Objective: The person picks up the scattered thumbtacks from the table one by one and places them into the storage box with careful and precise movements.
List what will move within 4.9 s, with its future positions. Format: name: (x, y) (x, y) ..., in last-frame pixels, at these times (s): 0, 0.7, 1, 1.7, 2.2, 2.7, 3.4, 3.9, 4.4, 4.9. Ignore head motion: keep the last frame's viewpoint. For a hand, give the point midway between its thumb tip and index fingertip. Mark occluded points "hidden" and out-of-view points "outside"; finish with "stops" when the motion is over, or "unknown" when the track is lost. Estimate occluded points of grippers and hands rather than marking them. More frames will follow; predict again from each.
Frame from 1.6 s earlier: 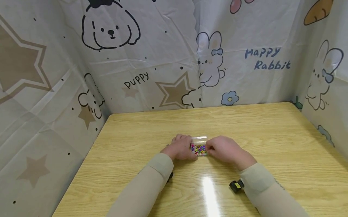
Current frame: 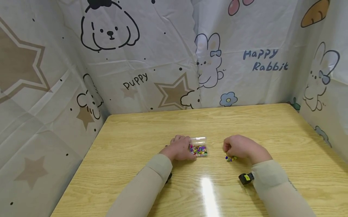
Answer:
right hand: (222, 151) (218, 149) (213, 149) (202, 149) (202, 149) (208, 145) (226, 151) (228, 153) (226, 151) (217, 148)

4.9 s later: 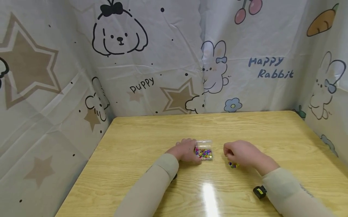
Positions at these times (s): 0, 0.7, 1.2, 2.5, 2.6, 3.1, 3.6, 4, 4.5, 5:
right hand: (222, 153) (207, 150) (207, 153) (227, 158) (227, 158) (226, 156) (214, 153) (207, 152) (207, 153) (216, 153)

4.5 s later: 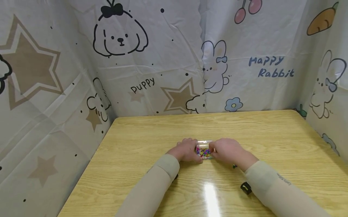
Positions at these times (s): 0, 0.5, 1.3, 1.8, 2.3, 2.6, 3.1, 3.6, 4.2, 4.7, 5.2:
right hand: (207, 152) (217, 153) (226, 159) (221, 154) (212, 151) (208, 151) (206, 151) (208, 150) (227, 155) (233, 159) (234, 158)

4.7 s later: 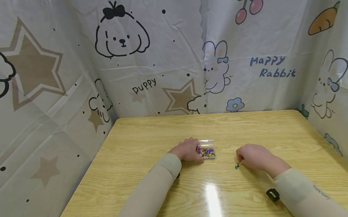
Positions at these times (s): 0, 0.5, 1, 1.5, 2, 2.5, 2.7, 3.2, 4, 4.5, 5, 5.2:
right hand: (235, 160) (235, 158) (227, 154) (216, 152) (208, 152) (209, 154) (210, 153) (225, 154) (233, 159) (231, 157) (223, 154) (219, 153)

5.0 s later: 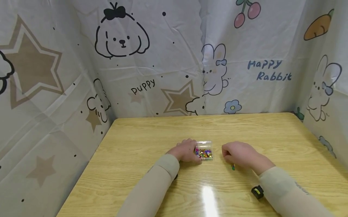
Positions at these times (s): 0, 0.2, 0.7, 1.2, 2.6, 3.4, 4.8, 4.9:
right hand: (221, 155) (217, 154) (210, 152) (207, 152) (225, 156) (229, 161) (207, 153) (207, 153)

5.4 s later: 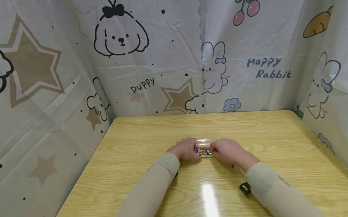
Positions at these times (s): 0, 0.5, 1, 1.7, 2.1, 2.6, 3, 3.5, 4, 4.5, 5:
right hand: (208, 151) (222, 155) (228, 160) (228, 159) (223, 156) (213, 152) (207, 150) (206, 152) (211, 152) (223, 156) (226, 158)

